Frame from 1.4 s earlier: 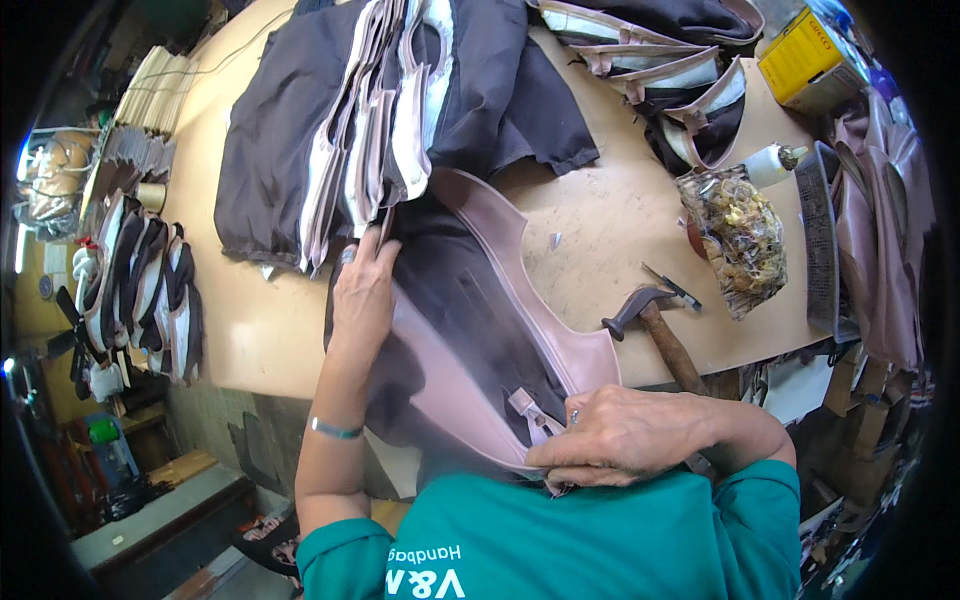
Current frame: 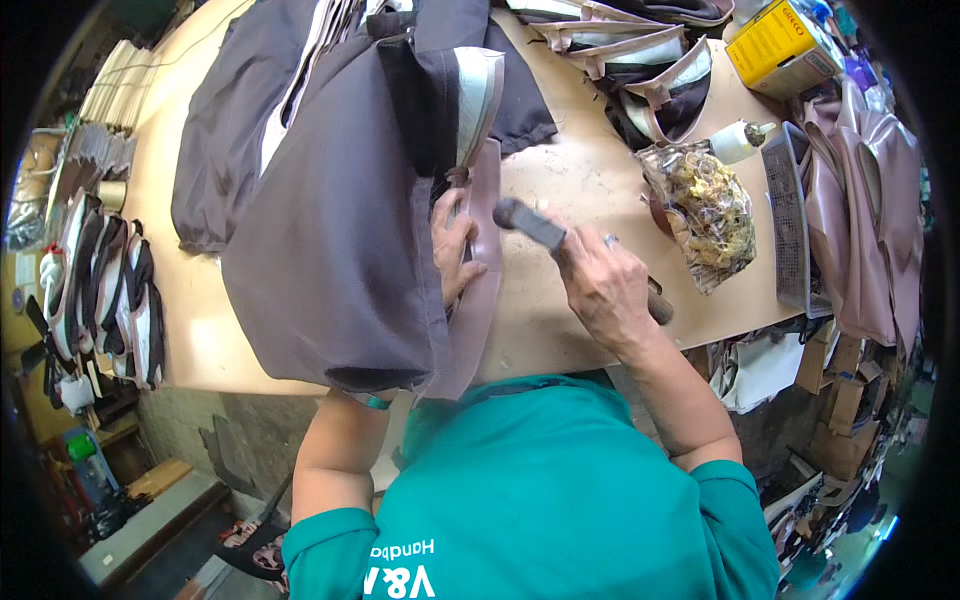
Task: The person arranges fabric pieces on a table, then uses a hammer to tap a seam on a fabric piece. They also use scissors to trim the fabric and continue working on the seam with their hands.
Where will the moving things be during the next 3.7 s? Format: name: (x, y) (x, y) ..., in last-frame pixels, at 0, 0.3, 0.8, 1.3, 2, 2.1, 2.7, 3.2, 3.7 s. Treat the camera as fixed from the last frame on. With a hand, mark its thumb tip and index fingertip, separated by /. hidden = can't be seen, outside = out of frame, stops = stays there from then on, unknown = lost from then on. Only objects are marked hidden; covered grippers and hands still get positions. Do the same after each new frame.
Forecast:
dark bag lining with pink leather trim: (367, 225) (376, 229) (374, 230) (367, 229) (335, 230) (327, 241) (370, 376) (412, 324) (348, 378)
hammer with wooden handle: (578, 258) (570, 294) (566, 318) (560, 288) (604, 295) stops
left hand: (475, 264)/(468, 241) (478, 266)/(469, 249) (455, 257)/(465, 233) (443, 258)/(458, 223) (269, 280)/(276, 233) (234, 266)/(218, 249) (151, 421)/(152, 400) (241, 354)/(225, 332) (189, 442)/(162, 413)
right hand: (571, 269)/(563, 229) (556, 289)/(539, 252) (556, 322)/(518, 282) (546, 301)/(530, 253) (495, 302)/(481, 284) (493, 308)/(478, 287) (698, 287)/(702, 248) (587, 261)/(573, 197) (442, 362)/(395, 317)

